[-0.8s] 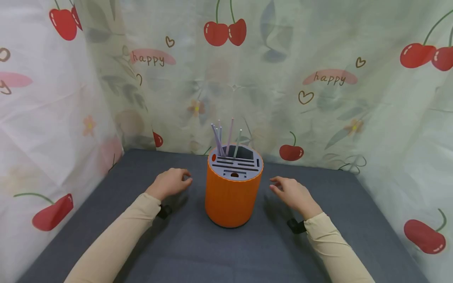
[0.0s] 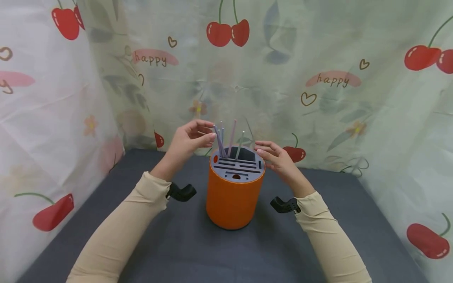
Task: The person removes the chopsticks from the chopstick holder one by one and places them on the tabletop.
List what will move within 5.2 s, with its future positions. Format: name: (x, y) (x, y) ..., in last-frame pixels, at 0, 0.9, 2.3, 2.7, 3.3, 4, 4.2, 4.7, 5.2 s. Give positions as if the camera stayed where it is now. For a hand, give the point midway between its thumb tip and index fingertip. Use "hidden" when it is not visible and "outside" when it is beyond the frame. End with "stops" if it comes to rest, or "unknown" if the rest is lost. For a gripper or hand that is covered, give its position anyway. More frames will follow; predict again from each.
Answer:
purple chopstick: (219, 141) (220, 142) (171, 67) (182, 165) (188, 208) stops
left hand: (215, 132) (220, 140) (163, 44) (183, 134) (196, 181) (196, 185) (196, 185) (196, 164) (213, 136)
right hand: (257, 147) (252, 156) stops

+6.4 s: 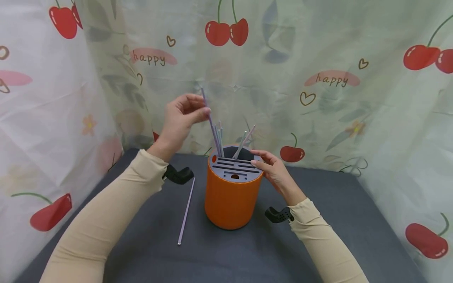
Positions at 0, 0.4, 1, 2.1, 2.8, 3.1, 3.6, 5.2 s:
purple chopstick: (211, 123) (178, 111) (177, 202) (179, 211) stops
pale green chopstick: hidden (217, 143) (217, 143) (217, 143) (217, 143) (217, 143) (217, 143) (172, 187)
left hand: (208, 107) (173, 80) (185, 169) (190, 182) (189, 180) (193, 155) (213, 138) (180, 157)

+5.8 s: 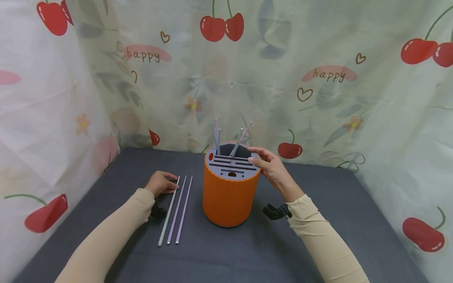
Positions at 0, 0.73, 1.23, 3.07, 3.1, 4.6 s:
light blue chopstick: (214, 138) (214, 138) (214, 138) (163, 196) (162, 199) (159, 211)
left hand: (180, 181) (181, 176) (207, 132) (172, 161) (172, 166) (173, 159)

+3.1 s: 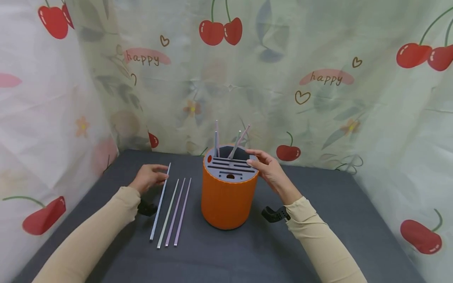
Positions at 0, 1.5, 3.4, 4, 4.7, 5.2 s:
light blue chopstick: (161, 201) (157, 213) stops
light blue chopstick: (216, 145) (216, 145) hidden (152, 207) (150, 212) (150, 213)

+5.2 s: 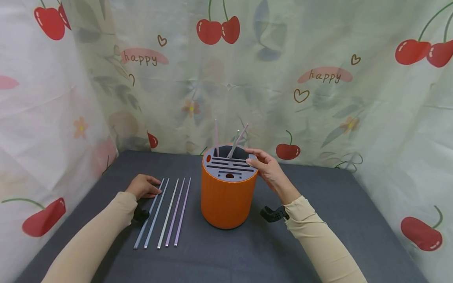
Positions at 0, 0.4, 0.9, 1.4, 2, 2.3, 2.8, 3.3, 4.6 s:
pink chopstick: (217, 138) (217, 138) (217, 138) (217, 138) (217, 139) (217, 138) (205, 116) hidden (142, 213)
left hand: (163, 186) (163, 186) (168, 168) (205, 124) (220, 138) (220, 138) (197, 91) unknown

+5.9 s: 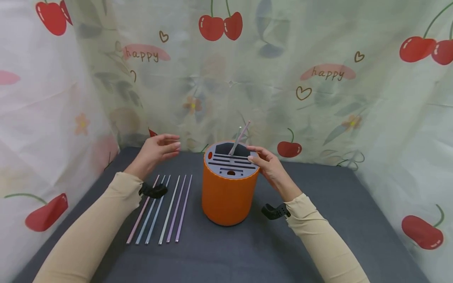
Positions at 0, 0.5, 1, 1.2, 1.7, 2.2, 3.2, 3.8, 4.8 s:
pale green chopstick: (236, 141) (236, 141) (237, 141) (233, 134) (169, 79) (164, 167) (165, 207) stops
left hand: (182, 142) (230, 140) (237, 144) (233, 135) (168, 69) (169, 143) (174, 183) stops

